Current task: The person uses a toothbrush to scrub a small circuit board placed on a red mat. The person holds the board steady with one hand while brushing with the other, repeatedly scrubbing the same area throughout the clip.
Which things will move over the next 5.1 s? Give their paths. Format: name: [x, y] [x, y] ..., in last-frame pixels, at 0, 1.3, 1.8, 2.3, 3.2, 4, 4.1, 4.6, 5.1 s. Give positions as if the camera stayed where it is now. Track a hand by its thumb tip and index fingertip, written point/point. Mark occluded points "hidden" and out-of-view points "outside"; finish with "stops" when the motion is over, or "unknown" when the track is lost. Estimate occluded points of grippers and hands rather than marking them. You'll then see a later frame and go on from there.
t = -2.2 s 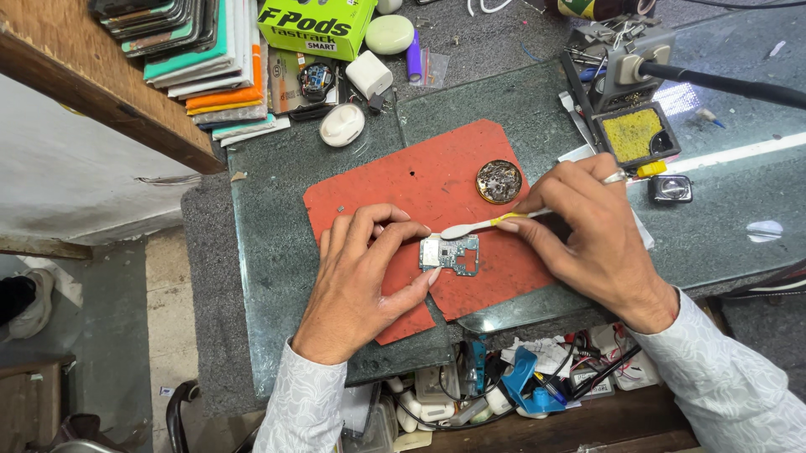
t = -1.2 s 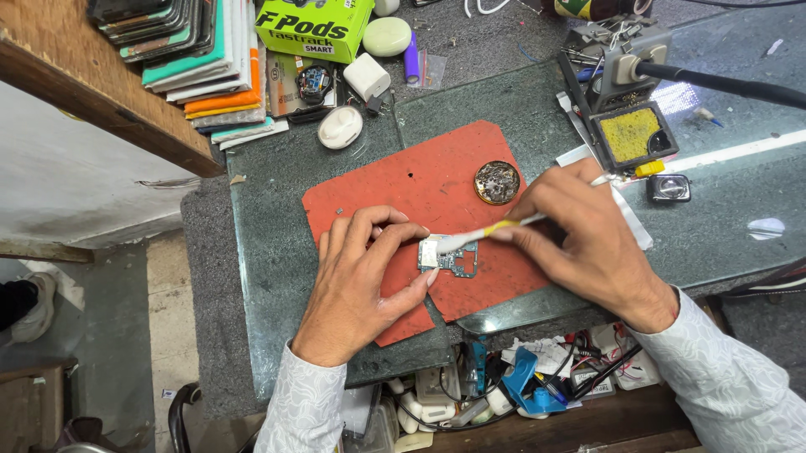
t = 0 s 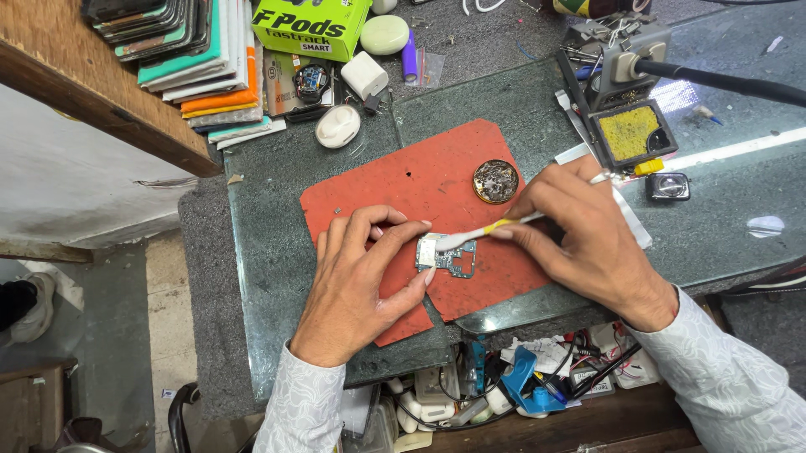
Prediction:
left hand: [430, 283]/[422, 228] [502, 400]/[504, 390] outside [433, 290]/[424, 226] [429, 285]/[426, 235] [427, 281]/[421, 234] stops

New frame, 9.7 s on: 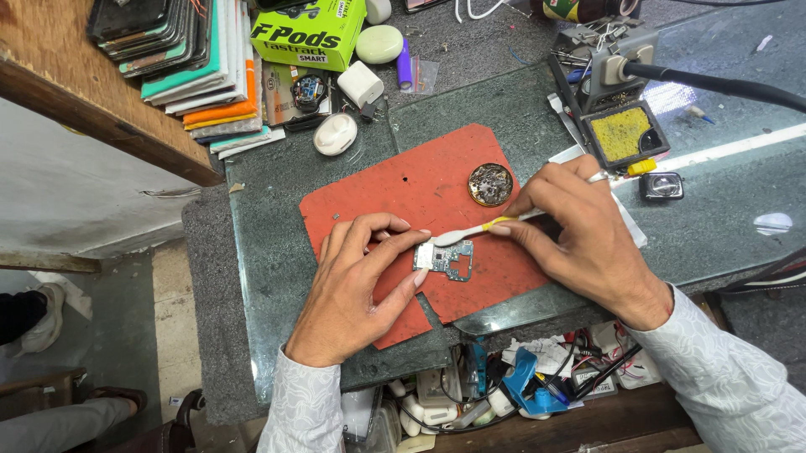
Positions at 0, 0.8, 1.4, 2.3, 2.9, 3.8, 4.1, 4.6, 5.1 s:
white and yellow toothbrush: [511, 220] [502, 234] [502, 235] [501, 239] [506, 224] [511, 220] [512, 219] [504, 226] [501, 235]

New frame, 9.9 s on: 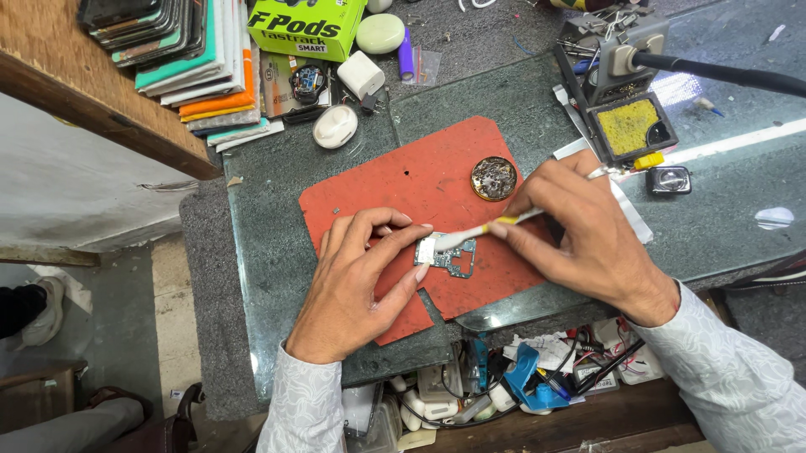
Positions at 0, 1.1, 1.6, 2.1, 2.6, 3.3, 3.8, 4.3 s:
right hand: [499, 231]/[516, 216] [500, 232]/[515, 214] [500, 227]/[518, 211] [498, 235]/[514, 217] [500, 229]/[517, 213] [494, 246]/[510, 228] [496, 238]/[513, 222] [499, 233]/[517, 216]

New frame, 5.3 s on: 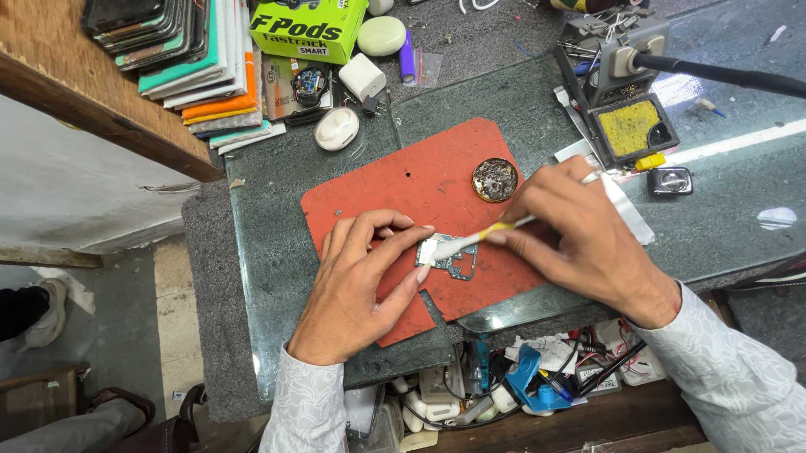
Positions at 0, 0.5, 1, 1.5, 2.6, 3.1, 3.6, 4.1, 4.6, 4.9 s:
white and yellow toothbrush: [508, 228] [519, 210] [508, 227] [503, 236] [507, 226] [511, 220] [501, 240] [510, 221] stops

